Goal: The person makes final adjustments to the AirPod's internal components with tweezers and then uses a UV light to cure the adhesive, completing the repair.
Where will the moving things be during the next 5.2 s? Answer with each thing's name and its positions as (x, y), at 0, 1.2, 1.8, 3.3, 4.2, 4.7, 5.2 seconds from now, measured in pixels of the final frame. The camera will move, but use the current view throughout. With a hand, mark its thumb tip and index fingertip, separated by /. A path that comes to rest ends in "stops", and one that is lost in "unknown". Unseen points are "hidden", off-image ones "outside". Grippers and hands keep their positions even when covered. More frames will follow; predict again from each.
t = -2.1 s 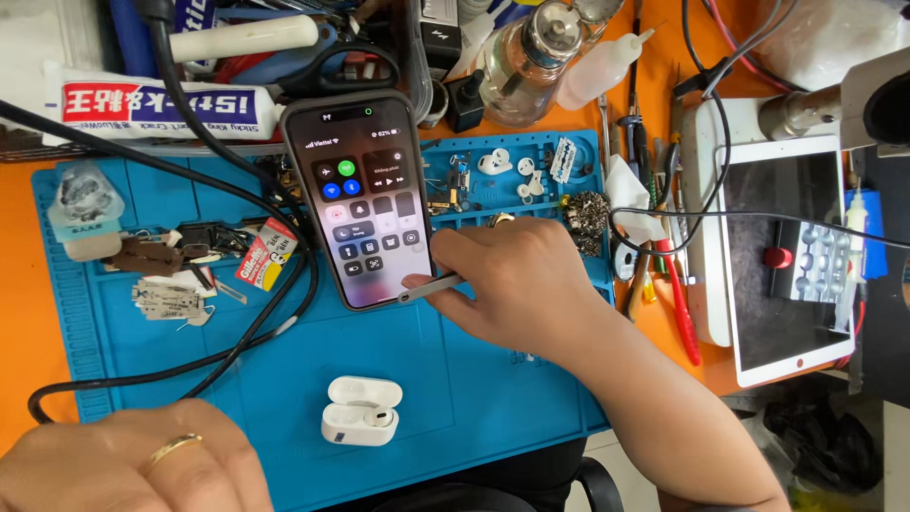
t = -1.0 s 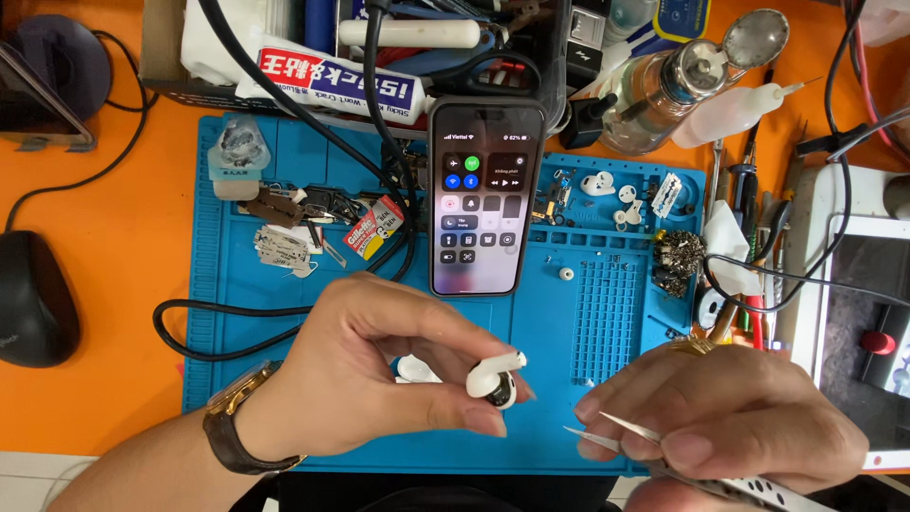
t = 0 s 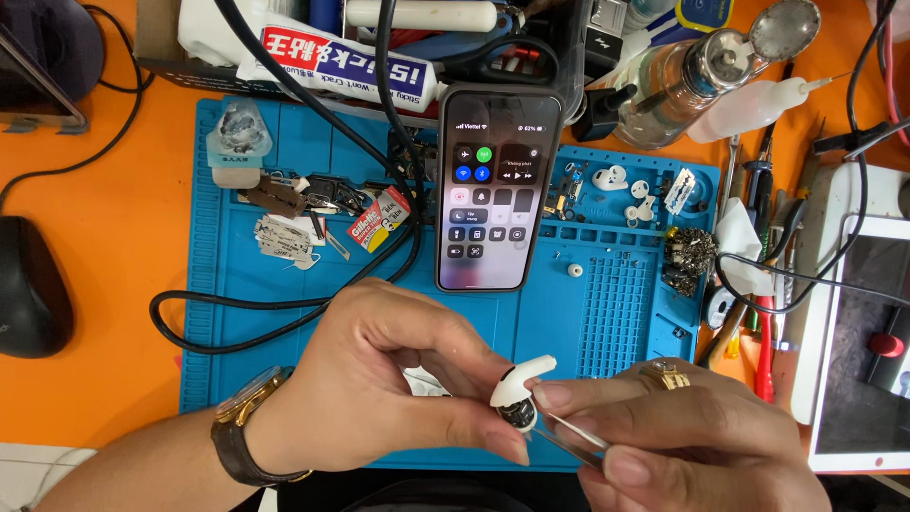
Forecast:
metal tweezers: (604, 455) (639, 470) (791, 475) (771, 468) (734, 458) (673, 450) (655, 437)
left hand: (515, 455)/(517, 397) (521, 447)/(530, 375) (512, 449)/(518, 370) (512, 434)/(518, 359) (525, 454)/(528, 392) (527, 453)/(524, 398) (523, 445)/(522, 394)
right hand: (596, 496)/(621, 463) (611, 491)/(664, 476) (730, 457)/(798, 444) (715, 448)/(760, 445) (633, 453)/(628, 431) (564, 451)/(566, 412) (559, 444)/(556, 408)

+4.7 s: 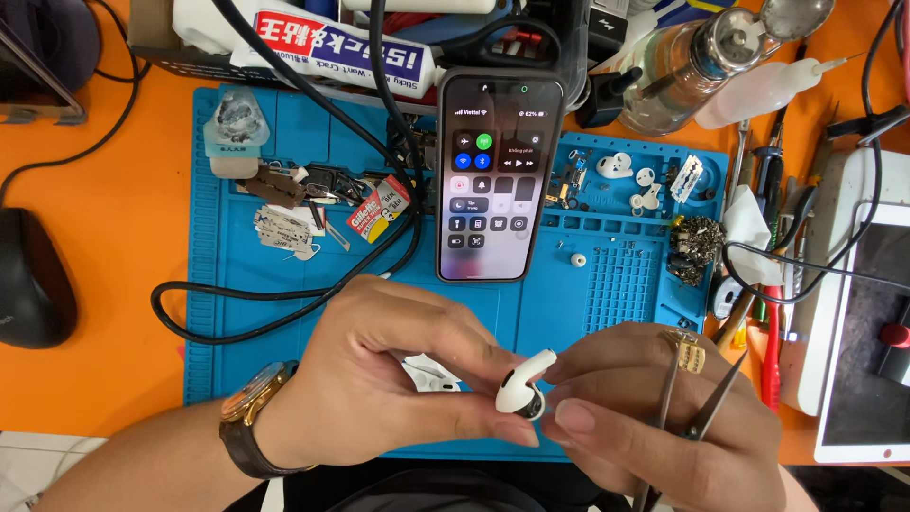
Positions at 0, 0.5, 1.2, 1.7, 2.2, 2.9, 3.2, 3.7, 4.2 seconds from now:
metal tweezers: (674, 441) (656, 427) (656, 430) (656, 432) (660, 435) (661, 435) (659, 434) (655, 431) (651, 428)
left hand: (524, 443)/(522, 387) (520, 435)/(520, 383) (525, 425)/(525, 376) (528, 432)/(526, 378) (530, 427)/(536, 368) (529, 428)/(538, 368) (527, 429)/(531, 368) (526, 427)/(528, 372) (525, 420)/(527, 366)
right hand: (563, 440)/(565, 401) (558, 433)/(555, 397) (554, 426)/(554, 394) (553, 429)/(553, 397) (555, 433)/(553, 398) (552, 424)/(557, 399) (551, 420)/(555, 397) (552, 417)/(553, 396) (544, 410)/(547, 396)

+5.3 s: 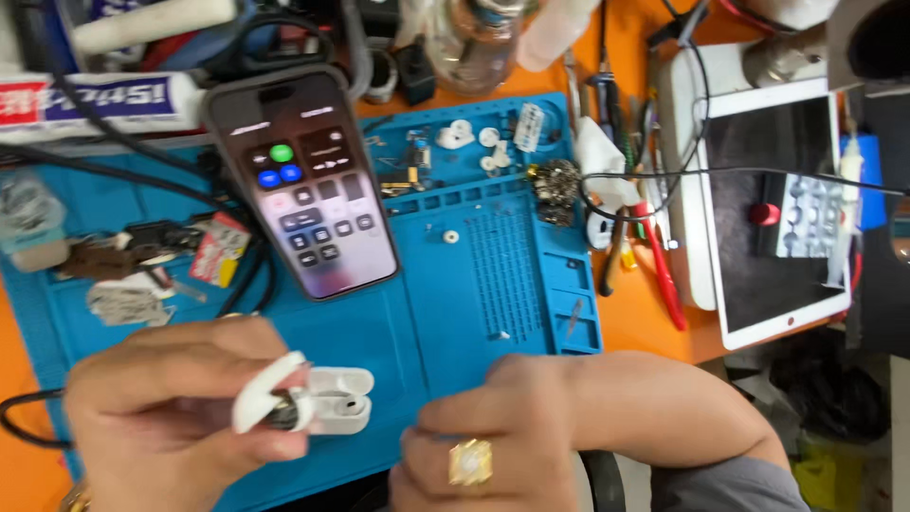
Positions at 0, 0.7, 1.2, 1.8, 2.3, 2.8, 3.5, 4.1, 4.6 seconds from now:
opened white AirPod earbud: (272, 402) (196, 407) (301, 384) (298, 391) (278, 392) (281, 398) (287, 397) (285, 404) (265, 410)
metal tweezers: hidden hidden hidden hidden hidden hidden (460, 496) (455, 490) (479, 452)
left hand: (308, 431)/(287, 372) (220, 476)/(243, 381) (329, 424)/(303, 355) (318, 444)/(289, 373) (308, 438)/(272, 368) (312, 441)/(277, 373) (317, 444)/(286, 372) (311, 450)/(284, 376) (308, 448)/(282, 376)
right hand: outside/(420, 493) outside/(394, 501) (436, 475)/(433, 466) (445, 482)/(417, 466) (429, 483)/(411, 468) (433, 494)/(413, 472) (376, 502)/(410, 454) (371, 501)/(413, 453) (397, 499)/(378, 493)

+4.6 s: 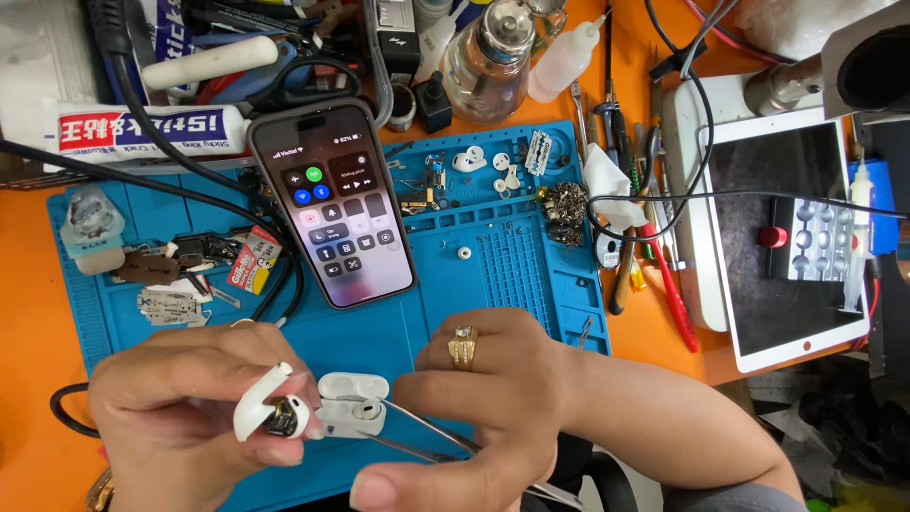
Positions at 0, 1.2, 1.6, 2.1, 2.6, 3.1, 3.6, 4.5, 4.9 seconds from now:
opened white AirPod earbud: (270, 408) (290, 406) (292, 424) (272, 429) (268, 433) (297, 404) (304, 388) stops
metal tweezers: (462, 452) (654, 222) hidden hidden hidden hidden hidden (645, 239) (645, 239)
black adhesive syringe tube: hidden hidden hidden hidden hidden (273, 10) (500, 187) (683, 352) (669, 354)
small black tube cap: hidden hidden hidden hidden hidden hidden (397, 207) (618, 384) (606, 386)
left hand: (307, 445)/(286, 378) (307, 455)/(290, 394) (291, 480)/(293, 411) (258, 491)/(280, 407) (265, 487)/(272, 418) (306, 455)/(310, 394) (318, 434)/(311, 380) (313, 432)/(314, 373) (309, 441)/(310, 380)
right hand: (386, 494)/(366, 484) (690, 224)/(647, 214) (464, 138)/(409, 128) (278, 30)/outside (297, 29)/(244, 12) (302, 19)/(315, 9) (574, 206)/(636, 173) (742, 351)/(765, 310) (723, 347)/(745, 306)

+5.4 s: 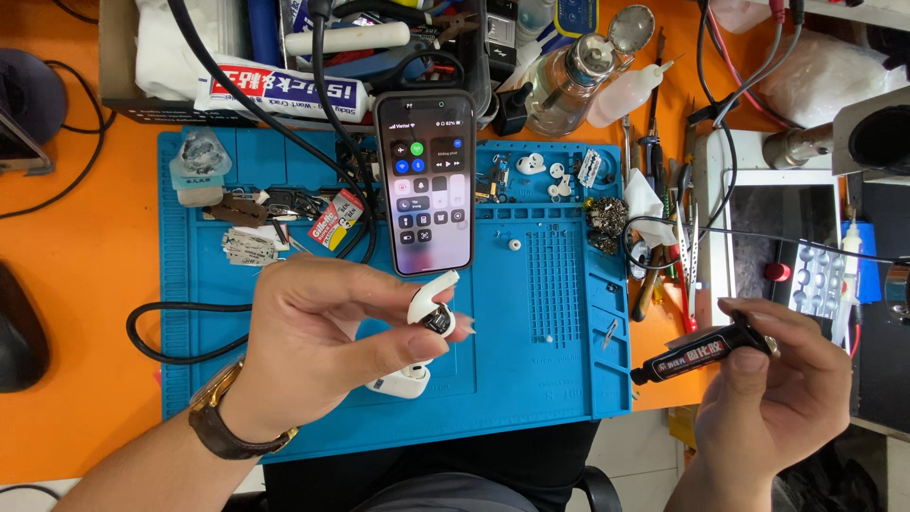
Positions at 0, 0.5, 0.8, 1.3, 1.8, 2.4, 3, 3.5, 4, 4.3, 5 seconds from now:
opened white AirPod earbud: (431, 307) (434, 315) (436, 319) (433, 306) (417, 302) (440, 303) (455, 310) (435, 317) (428, 314) (431, 317) (415, 317)
black adhesive syringe tube: (701, 351) (679, 367) (662, 362) (641, 410) (645, 384) (721, 375) (722, 389) (712, 374) (597, 343) (601, 334) (691, 364)
small black tube cap: (640, 375) (620, 385) (609, 378) (638, 413) (648, 341) (739, 366) (738, 385) (735, 361) (579, 335) (516, 307) (516, 307)
left hand: (438, 346)/(441, 306) (442, 359)/(444, 299) (444, 362)/(444, 305) (442, 343)/(447, 296) (428, 343)/(426, 290) (454, 345)/(449, 287) (459, 349)/(458, 292) (445, 349)/(438, 291) (438, 347)/(428, 287) (448, 351)/(434, 289) (429, 347)/(420, 289)
right hand: (748, 347)/(770, 318) (718, 360)/(740, 335) (707, 362)/(681, 326) (659, 407)/(608, 347) (664, 391)/(626, 362) (738, 372)/(729, 360) (761, 389)/(712, 381) (740, 368)/(719, 357) (571, 345)/(585, 328) (575, 344)/(601, 297) (679, 362)/(689, 342)

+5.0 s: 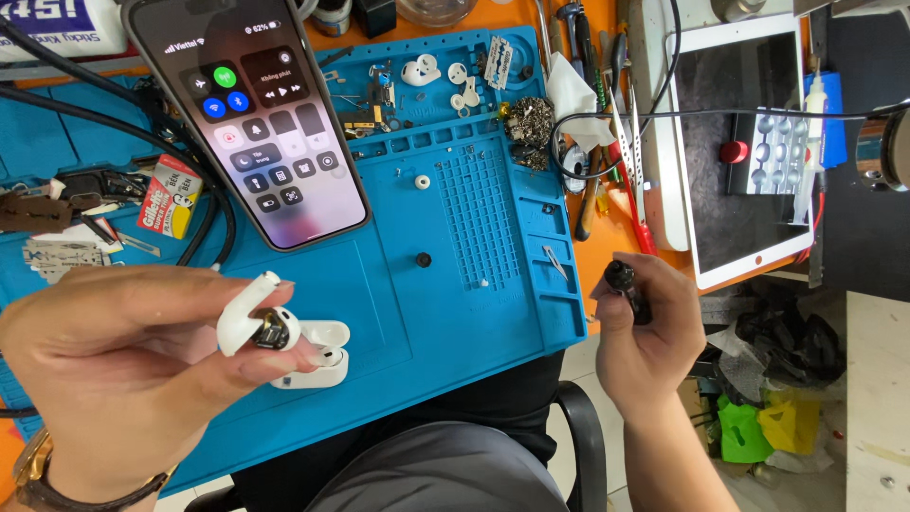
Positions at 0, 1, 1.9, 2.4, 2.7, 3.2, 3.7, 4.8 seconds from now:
opened white AirPod earbud: (256, 321) (236, 333) (247, 332) (275, 302) (265, 304) (254, 305) (226, 302) (243, 304)
black adhesive syringe tube: (628, 289) (640, 288) (550, 297) (530, 274) (509, 259) (461, 221) (452, 217) (452, 217)
left hand: (285, 355)/(256, 283) (288, 353)/(256, 290) (300, 362)/(257, 287) (311, 343)/(281, 278) (304, 349)/(277, 281) (281, 340)/(257, 270) (258, 319)/(251, 261) (286, 335)/(258, 268)
right hand: (614, 291)/(625, 263) (637, 300)/(641, 271) (564, 316)/(532, 245) (556, 269)/(500, 270) (518, 274)/(499, 239) (463, 238)/(456, 199) (857, 190)/(875, 177) (804, 128)/(820, 134)

